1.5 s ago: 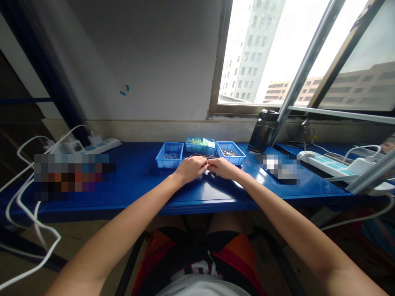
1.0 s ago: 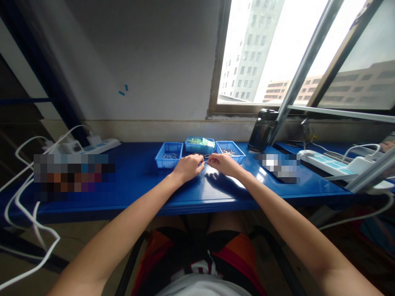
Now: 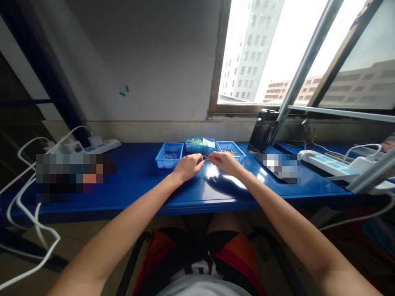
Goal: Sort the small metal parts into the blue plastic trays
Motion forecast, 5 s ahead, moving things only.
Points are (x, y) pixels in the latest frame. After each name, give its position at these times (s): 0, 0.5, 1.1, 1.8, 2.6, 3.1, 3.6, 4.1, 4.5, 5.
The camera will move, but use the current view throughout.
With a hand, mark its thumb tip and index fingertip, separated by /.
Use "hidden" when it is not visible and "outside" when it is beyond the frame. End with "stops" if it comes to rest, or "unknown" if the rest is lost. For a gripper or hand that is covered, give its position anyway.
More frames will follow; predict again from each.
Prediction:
left hand: (205, 162)/(202, 163) (206, 165)/(206, 165) (203, 166)/(203, 165) (175, 151)/(172, 151) (191, 172)/(195, 171) (194, 165)/(197, 166) (198, 164)/(197, 163) (198, 164)/(199, 163) (200, 164)/(201, 166) (200, 166)/(203, 166)
right hand: (209, 160)/(208, 161) (207, 167)/(209, 170) (207, 165)/(206, 164) (209, 168)/(207, 166) (203, 163)/(199, 158) (206, 165)/(201, 163) stops

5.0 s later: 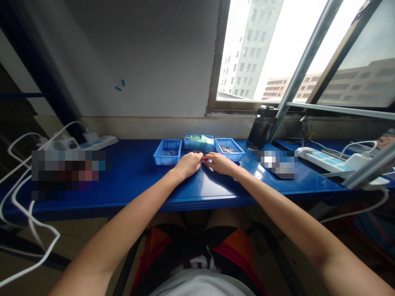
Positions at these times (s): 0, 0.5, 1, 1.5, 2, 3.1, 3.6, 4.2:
left hand: (198, 163)/(201, 163) (201, 162)/(199, 163) (205, 160)/(206, 160) (203, 162)/(200, 164) (200, 161)/(199, 162) (201, 161)/(200, 161) (201, 162)/(199, 163) (205, 159)/(205, 160)
right hand: (205, 162)/(201, 162) (206, 160)/(205, 163) (205, 162)/(206, 165) (206, 161)/(204, 164) (207, 160)/(206, 162) (208, 162)/(206, 163) (209, 161)/(207, 163) (206, 161)/(208, 166)

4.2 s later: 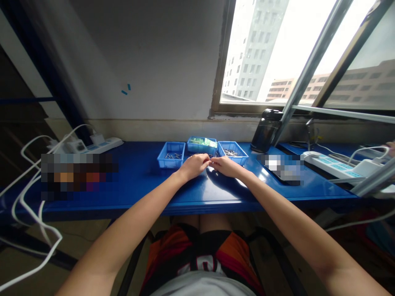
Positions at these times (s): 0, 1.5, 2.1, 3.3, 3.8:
left hand: (209, 163)/(209, 164) (209, 164)/(210, 163) (205, 165)/(203, 169) (206, 168)/(206, 165) (206, 168)/(202, 169)

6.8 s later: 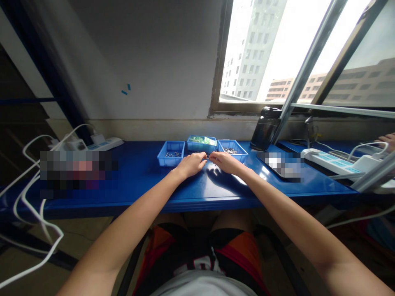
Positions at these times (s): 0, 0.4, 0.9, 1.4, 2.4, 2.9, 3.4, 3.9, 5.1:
left hand: (207, 162)/(206, 159) (207, 160)/(209, 160) (205, 163)/(203, 162) (203, 163)/(202, 165) (208, 160)/(207, 160) (206, 164)/(205, 162) (207, 164)/(203, 167) (204, 162)/(201, 165) (207, 161)/(205, 161)

